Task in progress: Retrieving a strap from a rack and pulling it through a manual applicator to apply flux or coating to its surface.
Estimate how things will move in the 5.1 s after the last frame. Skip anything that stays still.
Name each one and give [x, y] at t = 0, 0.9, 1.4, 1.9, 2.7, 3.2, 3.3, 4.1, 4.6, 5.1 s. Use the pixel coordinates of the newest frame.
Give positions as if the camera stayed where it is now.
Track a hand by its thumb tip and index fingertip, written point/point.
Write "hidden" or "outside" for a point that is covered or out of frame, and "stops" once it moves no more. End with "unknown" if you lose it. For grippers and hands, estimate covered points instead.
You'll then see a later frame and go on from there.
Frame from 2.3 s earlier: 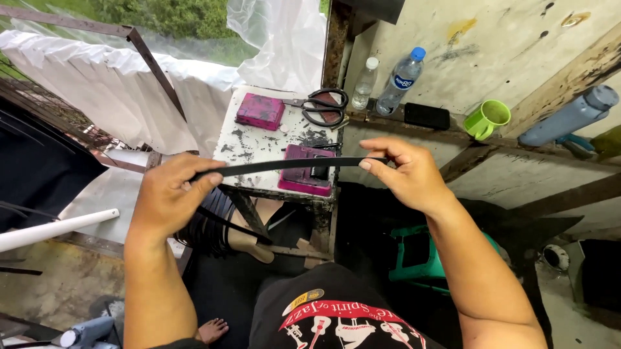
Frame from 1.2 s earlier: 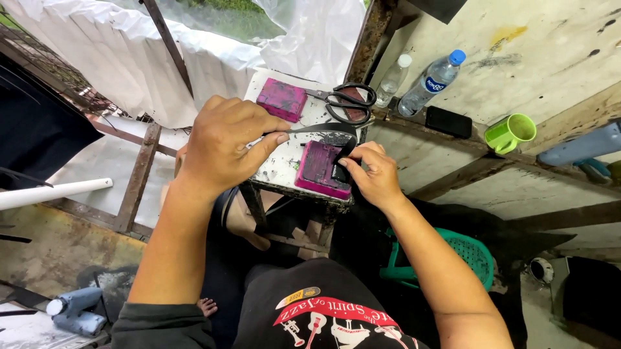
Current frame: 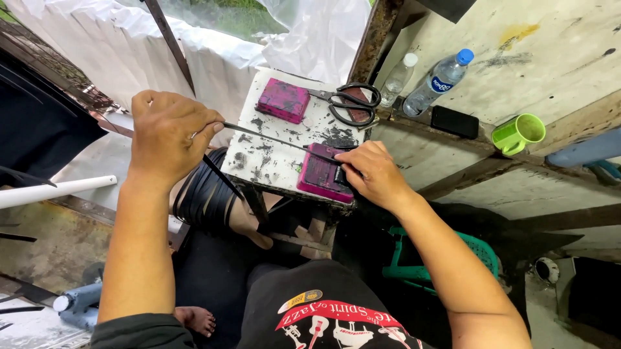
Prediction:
long black strap: [257, 134] [289, 152] [310, 157] [343, 166] [373, 176] [368, 180] [366, 179] [309, 152] [300, 153] [322, 159]
left hand: [217, 120]/[218, 120] [251, 140]/[255, 140] [277, 148]/[278, 148] [305, 155]/[304, 156] [351, 166]/[349, 168] [352, 172]/[355, 171] [352, 173]/[355, 171] [272, 144]/[278, 139] [264, 143]/[265, 140] [291, 150]/[290, 149]
right hand: [344, 164]/[337, 159] [371, 175]/[365, 176] [396, 179]/[391, 180] [424, 185]/[417, 186] [462, 202]/[454, 198] [442, 201]/[433, 198] [433, 197]/[423, 195] [378, 171]/[370, 167] [364, 168]/[353, 167] [392, 175]/[380, 174]

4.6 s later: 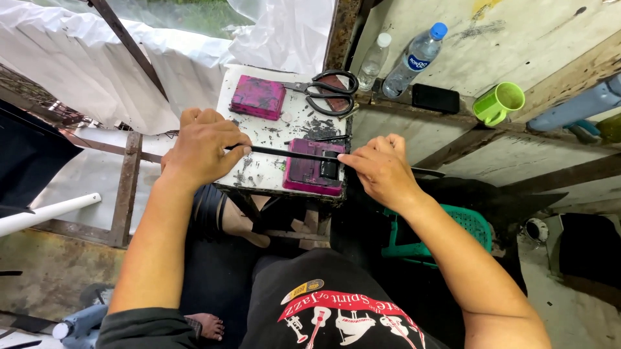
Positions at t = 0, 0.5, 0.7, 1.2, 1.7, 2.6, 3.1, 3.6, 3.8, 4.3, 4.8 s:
long black strap: [286, 153] [309, 157] [324, 159] [359, 163] [364, 164] [293, 154] [314, 158] [360, 165] [367, 167] [366, 165] [344, 162]
left hand: [247, 147]/[248, 144] [276, 151]/[275, 150] [295, 153]/[292, 151] [331, 159]/[329, 157] [343, 157]/[344, 155] [245, 151]/[247, 145] [272, 153]/[272, 149] [316, 160]/[312, 159] [329, 163]/[325, 163] [331, 155]/[332, 153] [319, 159]/[323, 155]
right hand: [354, 161]/[342, 161] [383, 165]/[370, 165] [400, 168]/[388, 168] [432, 174]/[421, 174] [423, 175]/[411, 173] [360, 164]/[347, 162] [385, 169]/[372, 166] [425, 176]/[412, 174] [437, 178]/[424, 177] [435, 177]/[420, 174] [384, 166]/[373, 161]

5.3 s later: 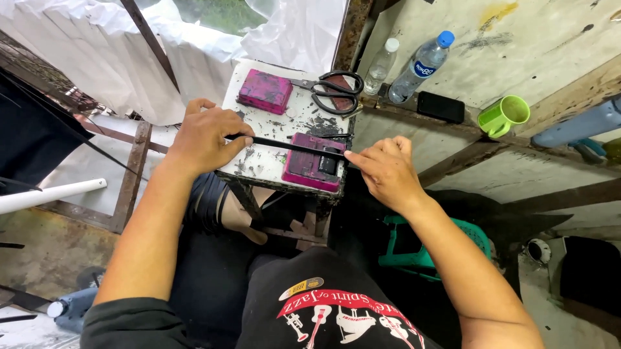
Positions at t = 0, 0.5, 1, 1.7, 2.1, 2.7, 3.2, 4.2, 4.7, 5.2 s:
long black strap: [296, 147] [316, 154] [360, 164] [377, 170] [374, 157] [312, 148] [300, 150] [371, 166] [384, 170] [388, 157]
left hand: [249, 141]/[250, 136] [269, 145]/[268, 143] [312, 153]/[309, 153] [336, 152]/[338, 154] [341, 145]/[346, 145] [254, 141]/[258, 134] [249, 140]/[249, 136] [323, 155]/[319, 154] [334, 149]/[335, 149] [351, 144]/[353, 145]
right hand: [359, 162]/[348, 158] [378, 166]/[366, 162] [419, 175]/[407, 173] [439, 180]/[428, 177] [413, 162]/[398, 160] [370, 159]/[363, 154] [359, 164]/[349, 159] [427, 176]/[419, 175] [438, 183]/[431, 179] [419, 163]/[403, 160]

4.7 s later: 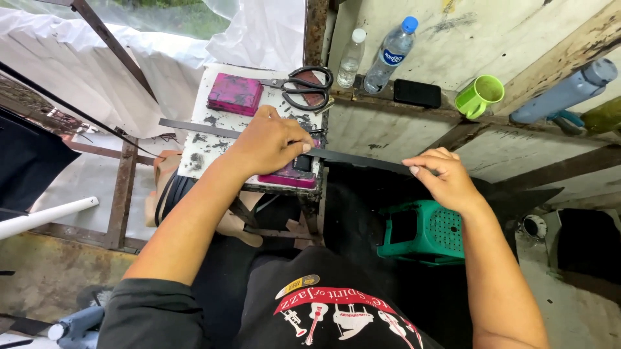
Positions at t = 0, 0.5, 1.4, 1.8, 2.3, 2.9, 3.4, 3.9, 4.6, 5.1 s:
long black strap: [359, 161] [359, 148] [283, 148] [291, 150] [328, 155] [360, 159] [373, 153] [343, 151] [277, 148] [295, 150]
left hand: [306, 145]/[307, 144] [319, 138]/[321, 139] [222, 140]/[222, 136] [235, 141]/[234, 138] [273, 147]/[272, 143] [306, 154]/[302, 152] [313, 137]/[315, 137] [297, 146]/[304, 141] [209, 141]/[209, 139] [231, 143]/[229, 141]
right hand: [415, 169]/[407, 165] [392, 151]/[376, 149] [342, 157]/[331, 152] [353, 157]/[341, 155] [387, 160]/[376, 160] [418, 165]/[408, 162] [421, 157]/[405, 154] [374, 154]/[364, 148] [345, 156]/[334, 152] [360, 156]/[350, 154]

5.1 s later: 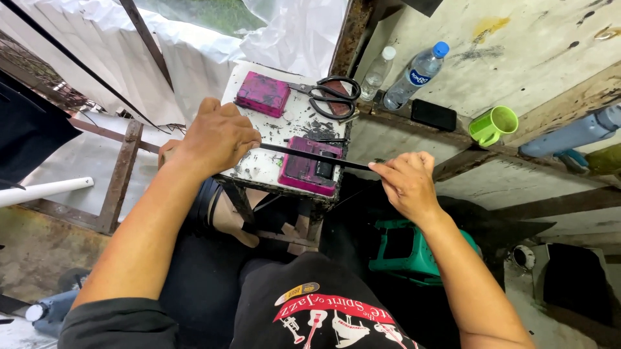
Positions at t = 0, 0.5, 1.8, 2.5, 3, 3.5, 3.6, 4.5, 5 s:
long black strap: [318, 158] [352, 167] [386, 167] [344, 164] [369, 171] [405, 178] [411, 178] [409, 150] [418, 151]
left hand: [257, 143]/[254, 141] [293, 151]/[286, 149] [337, 157]/[335, 157] [290, 150]/[286, 149] [310, 155]/[307, 155] [337, 161]/[335, 160] [340, 163]/[340, 160] [328, 154]/[326, 150] [343, 158]/[344, 154]
right hand: [381, 172]/[372, 168] [414, 182]/[403, 179] [422, 181]/[412, 174] [394, 176]/[385, 172] [417, 181]/[410, 180] [448, 184]/[440, 181] [456, 182]/[448, 177] [444, 148]/[438, 145] [451, 157]/[446, 150]

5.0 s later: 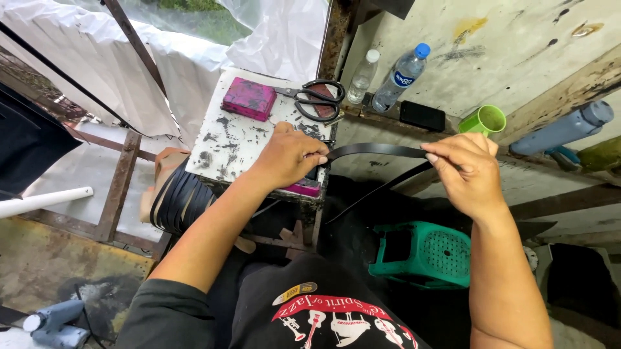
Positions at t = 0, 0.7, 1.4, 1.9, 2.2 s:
long black strap: [398, 150] [427, 131] [437, 151] [431, 170] [421, 183]
left hand: [325, 160]/[327, 156] [347, 153]/[351, 155] [365, 152]/[361, 153] [392, 165]/[388, 168] [381, 172]/[381, 174]
right hand: [430, 156]/[424, 149] [451, 161]/[450, 148] [446, 175]/[437, 169] [440, 173]/[426, 165] [434, 187]/[424, 178]

